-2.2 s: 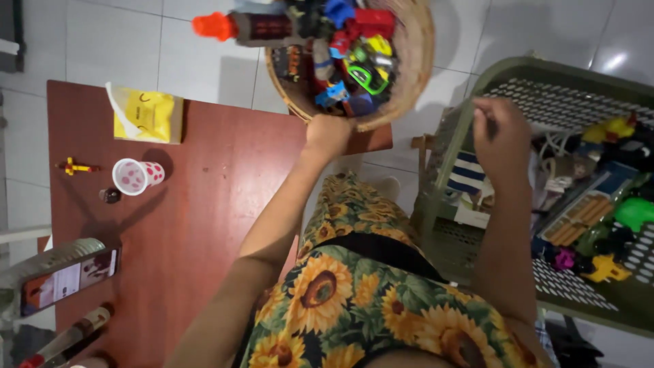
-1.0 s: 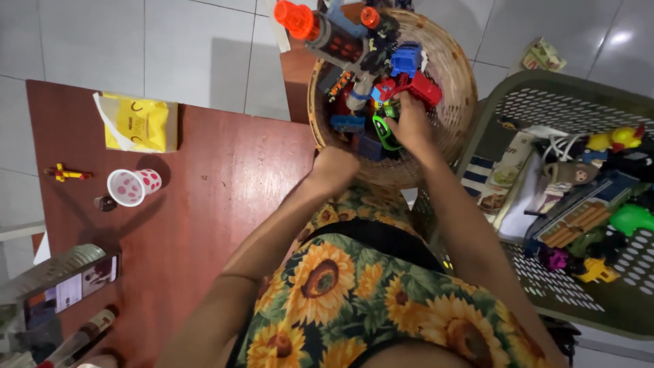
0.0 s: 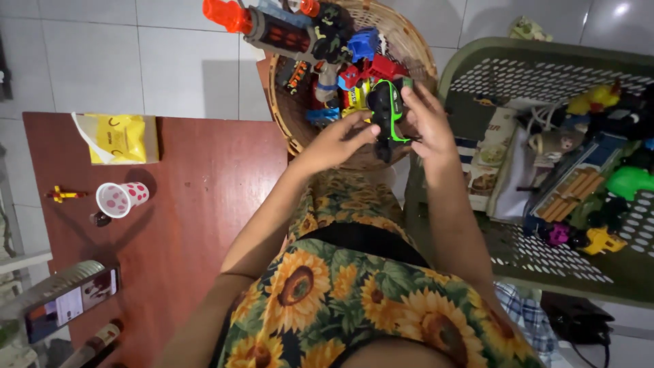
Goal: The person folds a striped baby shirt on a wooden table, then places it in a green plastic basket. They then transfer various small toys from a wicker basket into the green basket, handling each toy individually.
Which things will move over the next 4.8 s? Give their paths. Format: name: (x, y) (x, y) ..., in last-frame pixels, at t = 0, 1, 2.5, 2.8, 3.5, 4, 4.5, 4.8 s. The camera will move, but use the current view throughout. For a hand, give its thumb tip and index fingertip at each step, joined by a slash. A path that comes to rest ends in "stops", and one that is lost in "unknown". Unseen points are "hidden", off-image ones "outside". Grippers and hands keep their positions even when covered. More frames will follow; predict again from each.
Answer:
green and black toy car: (389, 112) (526, 176) (644, 231) (639, 228) (628, 215) stops
left hand: (376, 128)/(374, 112) (485, 176)/(460, 148) (463, 230)/(472, 227) (462, 230)/(472, 229) (461, 230)/(468, 229) (453, 220)/(465, 224) (384, 152)/(384, 143) (379, 165)/(370, 158)
right hand: (396, 82)/(397, 70) (520, 188)/(547, 163) (650, 263)/outside (648, 262)/outside outside (529, 213)/(531, 203) (506, 190)/(507, 181) (490, 165)/(490, 155)

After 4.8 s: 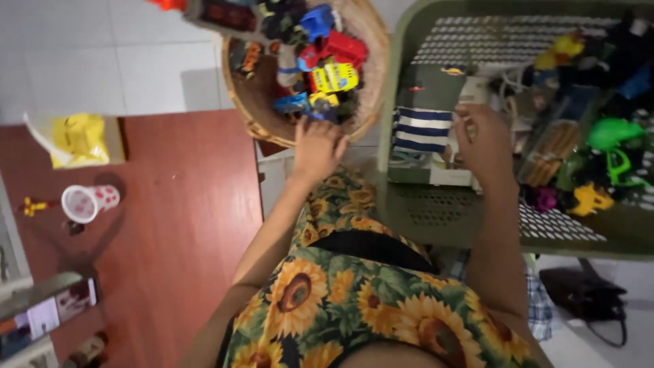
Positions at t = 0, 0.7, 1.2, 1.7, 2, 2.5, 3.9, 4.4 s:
red toy bus: (344, 48) (344, 48) (339, 47) (332, 60) (332, 89) (422, 100) (559, 171) (586, 130)
left hand: (348, 138)/(340, 132) (349, 147)/(341, 127) (345, 145)/(338, 130) (346, 144)/(338, 131) (348, 152)/(342, 132) (369, 124)/(360, 108) (419, 174)/(417, 160) (428, 171)/(425, 165)
right hand: (457, 119)/(457, 110) (333, 66)/(327, 25) (345, 58)/(342, 26) (337, 73)/(337, 48) (325, 100)/(334, 72) (431, 101)/(424, 81) (556, 174)/(578, 175) (582, 136)/(608, 133)

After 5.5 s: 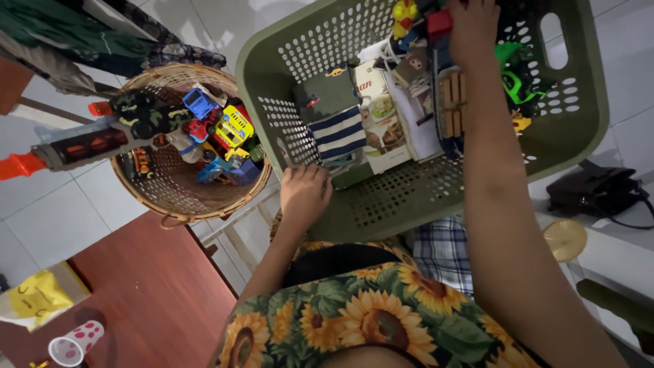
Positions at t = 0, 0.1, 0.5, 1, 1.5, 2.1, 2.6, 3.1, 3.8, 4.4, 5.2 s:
small blue toy box: (243, 172) (243, 172) (243, 172) (243, 172) (243, 172) (243, 172) (243, 172) (243, 172) (237, 175) (202, 156) (352, 139)
left hand: (329, 179)/(325, 174) (329, 179)/(324, 174) (327, 178)/(323, 173) (325, 183)/(321, 178) (317, 205)/(313, 200) (241, 224)/(250, 216) (177, 228)/(184, 216) (124, 235)/(145, 216) (75, 259)/(88, 237) (83, 242)/(102, 219) (333, 198)/(332, 191)
right hand: (461, 29)/(449, 1) (463, 27)/outside (457, 23)/outside (336, 140)/(330, 131) (280, 122)/(273, 118) (198, 150)/(192, 144) (216, 177)/(211, 171) (238, 166)/(235, 157) (237, 169)/(239, 166) (198, 170)/(192, 150) (373, 117)/(338, 129)

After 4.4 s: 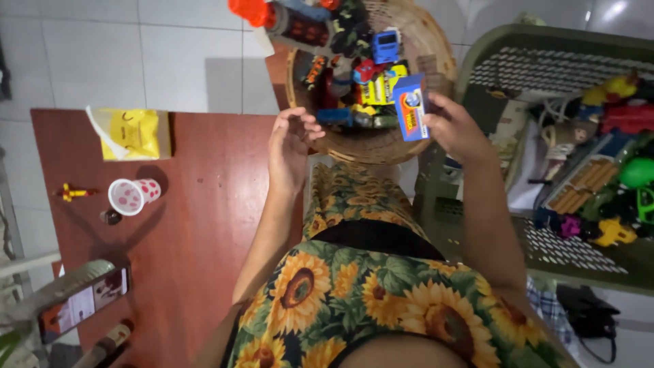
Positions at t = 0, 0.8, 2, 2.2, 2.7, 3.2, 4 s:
small blue toy box: (411, 107) (535, 172) (639, 164) (639, 165) (638, 172) stops
left hand: (282, 122)/(301, 111) (478, 211)/(474, 202) (483, 205)/(478, 197) (483, 204)/(477, 197) (481, 203)/(476, 199) (492, 210)/(485, 210) (374, 142)/(386, 139)
right hand: (417, 122)/(414, 99) (593, 171)/(544, 160) outside outside (587, 178)/(586, 171) (532, 151)/(526, 146) (395, 98)/(397, 89)

